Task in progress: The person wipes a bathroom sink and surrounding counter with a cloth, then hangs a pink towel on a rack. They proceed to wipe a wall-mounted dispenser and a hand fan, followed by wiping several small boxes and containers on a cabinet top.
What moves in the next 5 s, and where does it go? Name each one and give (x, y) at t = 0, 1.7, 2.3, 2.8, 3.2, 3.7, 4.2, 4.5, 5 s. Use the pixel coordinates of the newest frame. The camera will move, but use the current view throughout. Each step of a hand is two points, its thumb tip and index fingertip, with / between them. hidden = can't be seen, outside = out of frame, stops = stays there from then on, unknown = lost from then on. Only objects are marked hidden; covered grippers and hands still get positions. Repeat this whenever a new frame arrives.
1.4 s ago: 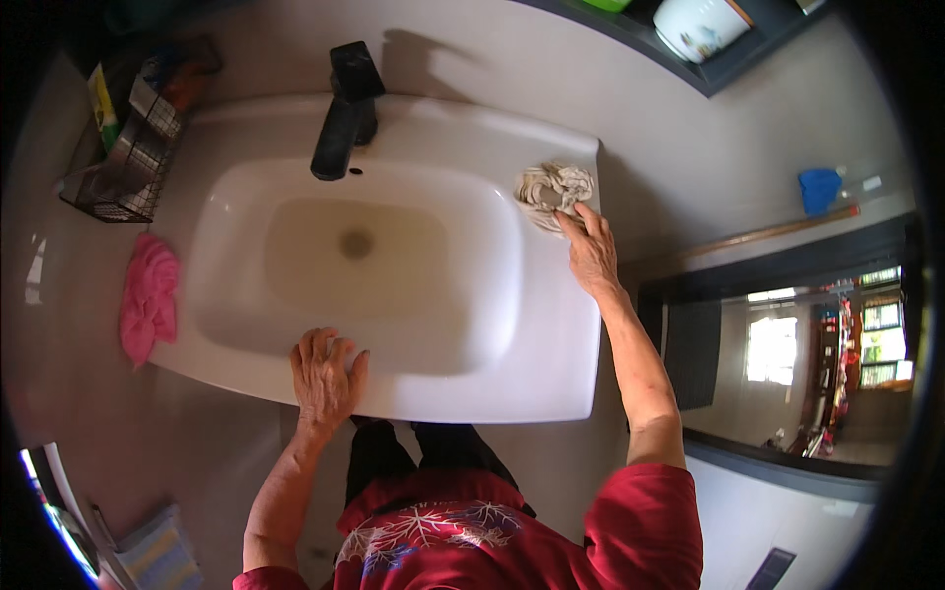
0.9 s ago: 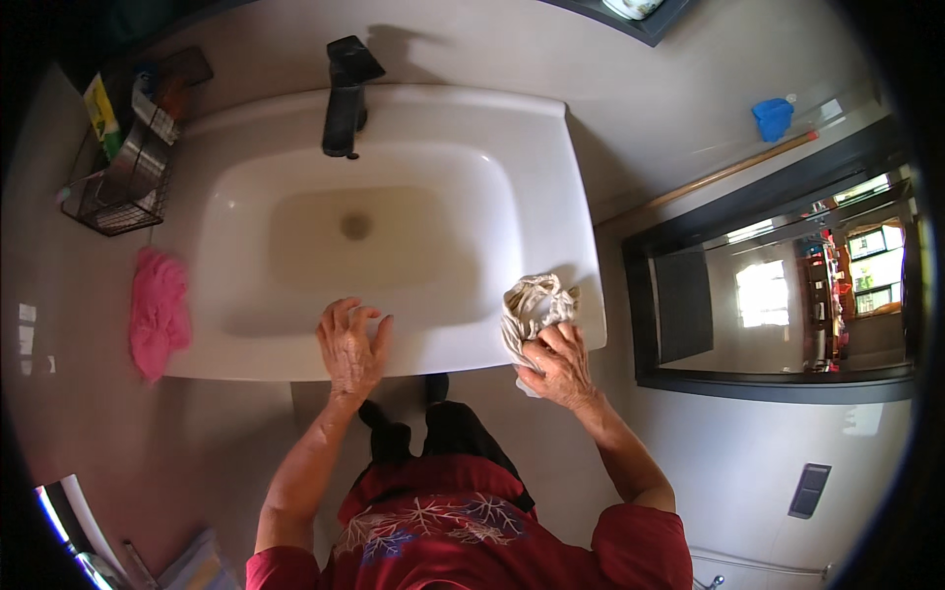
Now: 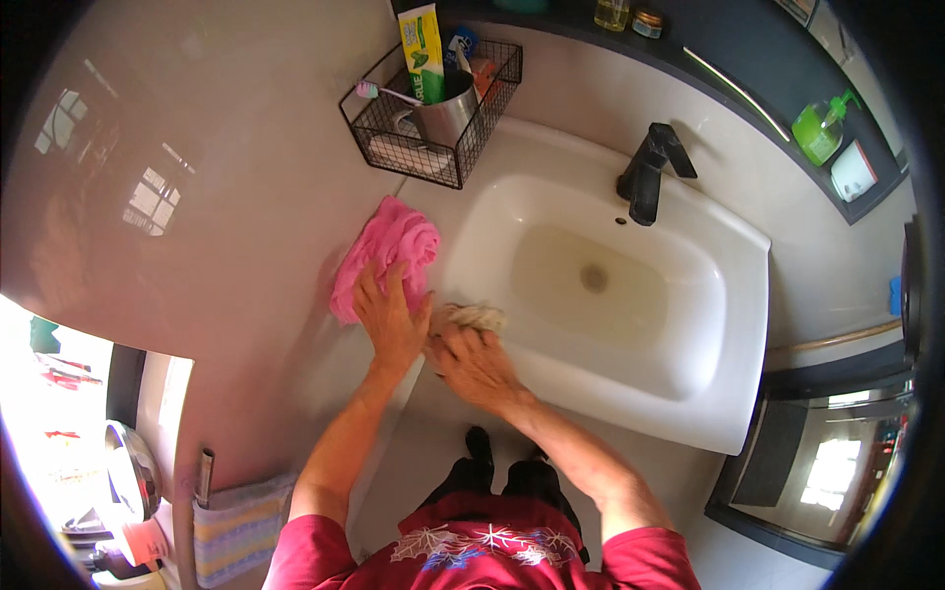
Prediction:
beige wiping cloth: (470, 320) (397, 215) (438, 325) (642, 407) (719, 371) (716, 240) (689, 118) (786, 193) (682, 158)
pink towel: (387, 255) (348, 301) (375, 269) (373, 273) (377, 272) (374, 287) stops
left hand: (426, 293)/(409, 263) (344, 340)/(341, 315) (361, 301)/(365, 273) (363, 290)/(370, 267) (370, 293)/(372, 268) (436, 319)/(402, 291) (484, 357)/(455, 336) stops
right hand: (447, 367)/(436, 343) (394, 246)/(391, 221) (445, 375)/(438, 354) (652, 427)/(669, 404) (735, 381)/(749, 357) (697, 253)/(713, 233) (700, 137)/(684, 118) (784, 188)/(804, 179) (682, 187)/(674, 174)

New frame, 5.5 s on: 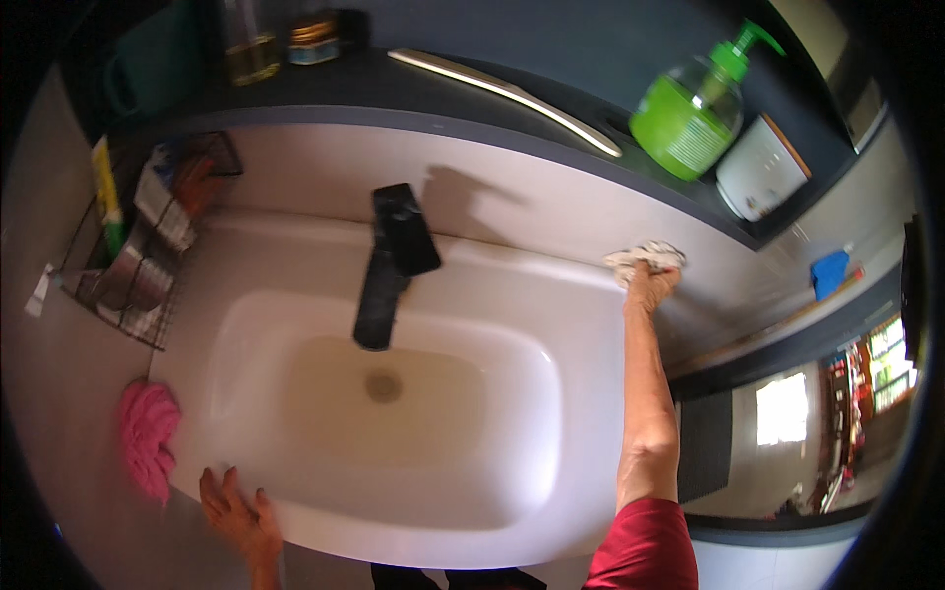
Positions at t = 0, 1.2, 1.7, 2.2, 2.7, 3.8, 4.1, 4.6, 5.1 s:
beige wiping cloth: (645, 261) (274, 129) (392, 137) (289, 155) (313, 187) (400, 198) (518, 249) (566, 257) (463, 281)
right hand: (637, 256)/(660, 255) (297, 147)/(277, 145) (428, 145)/(402, 146) (306, 178)/(294, 178) (337, 199)/(338, 196) (468, 200)/(472, 212) (528, 248)/(532, 250) (543, 266)/(564, 255) (472, 297)/(472, 274)

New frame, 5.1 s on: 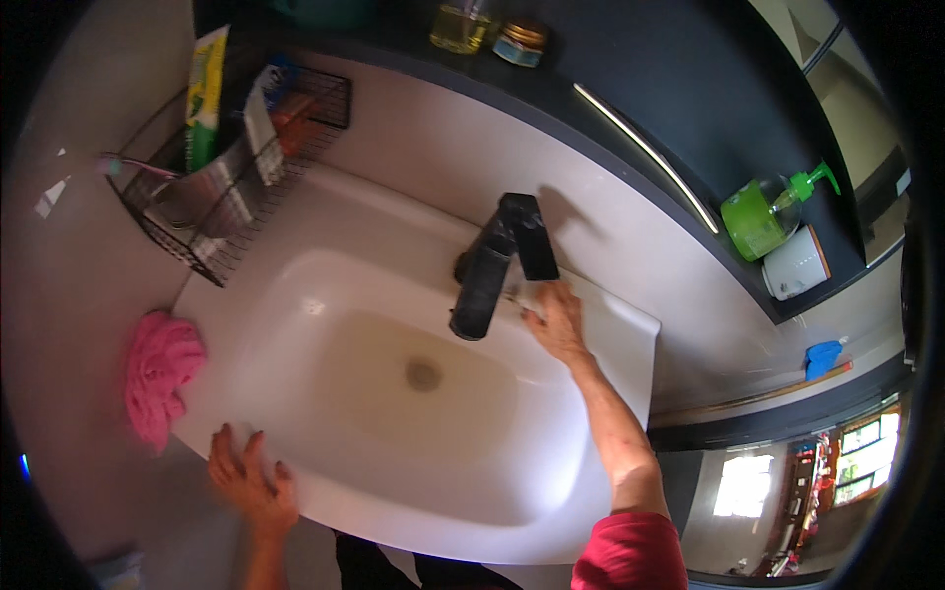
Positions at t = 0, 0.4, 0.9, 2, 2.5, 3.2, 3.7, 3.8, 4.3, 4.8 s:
beige wiping cloth: (529, 298) (506, 346) (441, 217) (193, 302) (350, 215) (254, 377) (293, 182) (314, 151) (354, 134) (249, 282)
left hand: (279, 465)/(258, 437) (294, 462)/(265, 437) (264, 444)/(244, 410) (266, 442)/(229, 396) (271, 441)/(236, 386) (266, 437)/(212, 376) (269, 423)/(233, 385) (267, 425)/(232, 388) (262, 423)/(231, 388) (265, 417)/(225, 378)
right hand: (533, 314)/(540, 294) (487, 367)/(498, 345) (418, 223)/(435, 221) (215, 323)/(208, 307) (329, 235)/(344, 212) (259, 422)/(249, 400) (282, 198)/(302, 188) (306, 163)/(327, 153) (351, 132)/(362, 122) (243, 300)/(243, 294)

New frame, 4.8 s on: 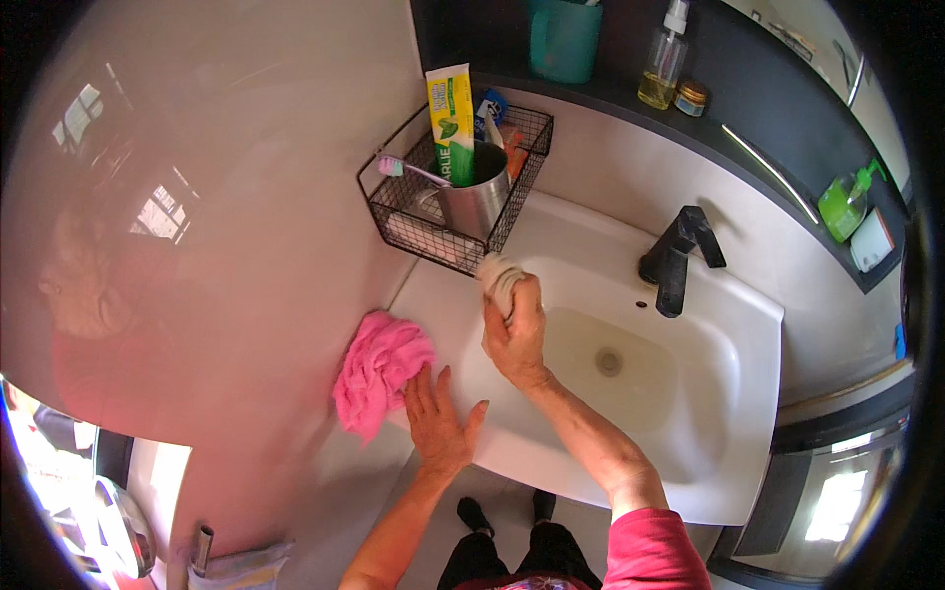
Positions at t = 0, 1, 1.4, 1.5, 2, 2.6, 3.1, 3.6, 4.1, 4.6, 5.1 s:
beige wiping cloth: (501, 279) (357, 246) (336, 280) (279, 258) (353, 10) (98, 199) (176, 17) (232, 437) (158, 436) (299, 331) (259, 468)
left hand: (484, 403)/(444, 372) (489, 405)/(455, 377) (484, 401)/(449, 374) (486, 404)/(450, 374) (491, 406)/(457, 381) (490, 405)/(453, 375) (494, 405)/(455, 376) (492, 413)/(470, 391) (344, 542)/(297, 536) (272, 503)/(198, 481) (275, 504)/(196, 478)
right hand: (491, 295)/(497, 288) (363, 259)/(379, 249) (342, 294)/(359, 279) (302, 288)/(315, 267) (370, 22)/(399, 19) (141, 257)/(134, 231) (172, 48)/outside (293, 442)/(274, 451) (232, 428)/(223, 427) (332, 300)/(368, 275) (268, 470)/(265, 440)

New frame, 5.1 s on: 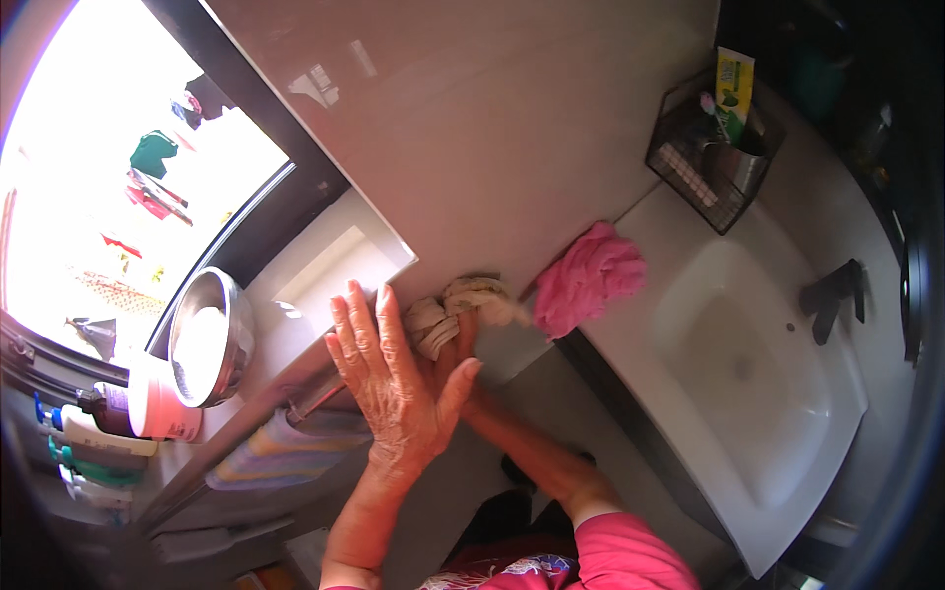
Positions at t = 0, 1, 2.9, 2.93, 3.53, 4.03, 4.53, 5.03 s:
beige wiping cloth: (461, 311) (602, 403) (612, 272) stops
pink towel: (589, 277) (603, 270) (345, 550) (343, 552) (281, 567) (311, 574) (287, 583) outside
left hand: (471, 357)/(386, 292) (588, 317)/(582, 279) (336, 557)/(335, 542) (329, 560)/(328, 547) outside/(231, 584) (313, 570)/(302, 557) (311, 584)/(309, 578) outside
right hand: (430, 325)/(446, 292) (601, 414)/(612, 394) (357, 542)/(354, 540) (353, 541)/(350, 540) (309, 492)/(311, 493) (261, 573)/(264, 572) outside (265, 575)/(259, 568)

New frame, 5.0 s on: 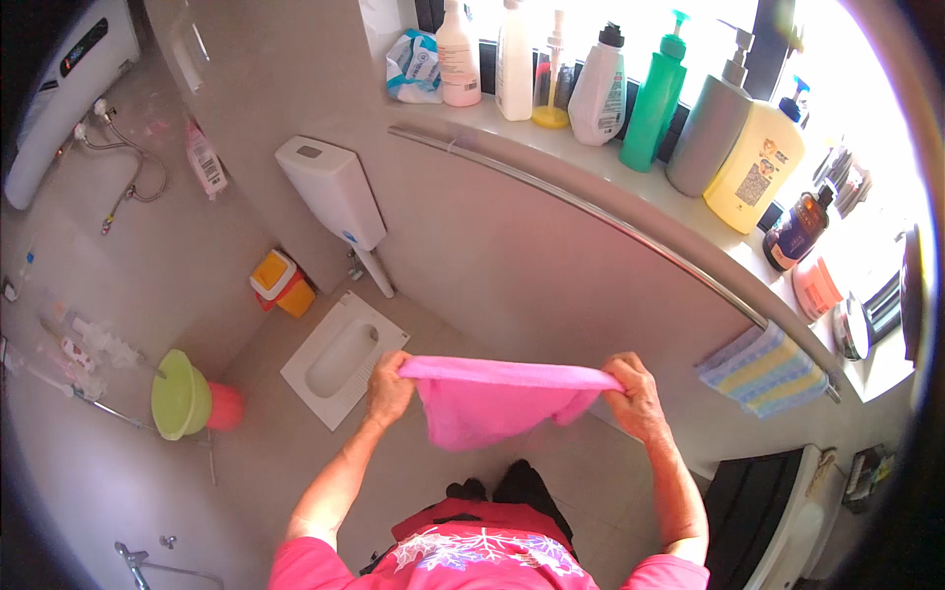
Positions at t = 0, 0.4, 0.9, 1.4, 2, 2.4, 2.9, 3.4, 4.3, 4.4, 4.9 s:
pink towel: (502, 395) (494, 344) (528, 245) (551, 64) (557, 62) (560, 76) (569, 92) (571, 127) (590, 135) (591, 141) (622, 209)
left hand: (418, 368)/(414, 367) (411, 318)/(409, 312) (375, 178)/(430, 185) (426, 0)/(464, 12) (420, 7)/(461, 7) (434, 4)/(473, 6) (438, 15)/(469, 11) (467, 72)/(478, 72) (522, 63)/(523, 60) (519, 73)/(520, 66) (552, 153)/(559, 147)
right hand: (599, 388)/(603, 378) (582, 367)/(582, 352) (638, 279)/(640, 265) (738, 91)/(736, 75) (745, 118)/(748, 103) (749, 135)/(751, 101) (731, 140)/(739, 112) (715, 175)/(721, 159) (730, 210)/(730, 199) (726, 215)/(726, 205) (749, 286)/(754, 269)

